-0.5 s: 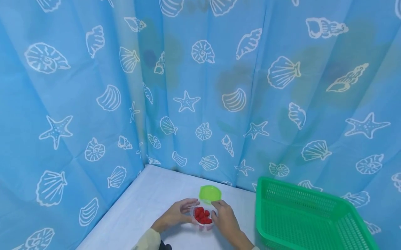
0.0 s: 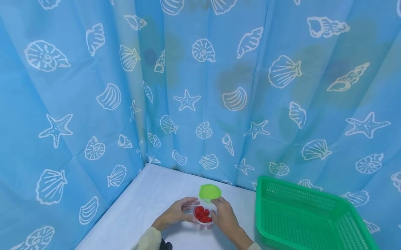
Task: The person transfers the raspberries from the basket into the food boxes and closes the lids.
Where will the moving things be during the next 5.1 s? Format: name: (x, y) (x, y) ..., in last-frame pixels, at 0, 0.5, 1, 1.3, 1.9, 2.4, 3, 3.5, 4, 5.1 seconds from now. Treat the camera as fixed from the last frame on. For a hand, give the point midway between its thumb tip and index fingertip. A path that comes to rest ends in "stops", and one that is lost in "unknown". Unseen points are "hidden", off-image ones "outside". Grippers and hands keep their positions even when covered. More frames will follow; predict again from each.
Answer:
lime green round lid: (210, 192) (210, 192) (210, 192) (210, 192) (210, 192) (209, 194) (208, 190) (210, 186) (209, 188) (205, 211)
left hand: (201, 204) (202, 201) (200, 182) (199, 181) (201, 182) (199, 180) (199, 178) (202, 179) (202, 180) (199, 197)
right hand: (213, 203) (213, 200) (225, 186) (228, 187) (227, 185) (226, 185) (226, 182) (225, 182) (225, 183) (222, 203)

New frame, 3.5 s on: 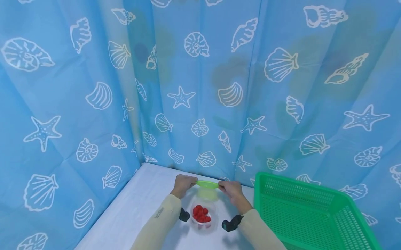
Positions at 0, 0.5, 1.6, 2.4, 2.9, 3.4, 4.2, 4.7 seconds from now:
clear round food box with raspberries: (202, 215) (202, 215) (202, 215) (202, 215) (202, 215) (205, 212) (208, 207) (206, 207)
lime green round lid: (207, 184) (207, 187) (203, 210) (202, 211) (203, 210) (204, 204) (208, 199) (206, 199)
left hand: (199, 177) (199, 179) (196, 196) (196, 198) (195, 195) (197, 191) stops
right hand: (223, 179) (223, 180) (220, 201) (219, 205) (220, 203) (220, 199) (221, 197) (221, 195)

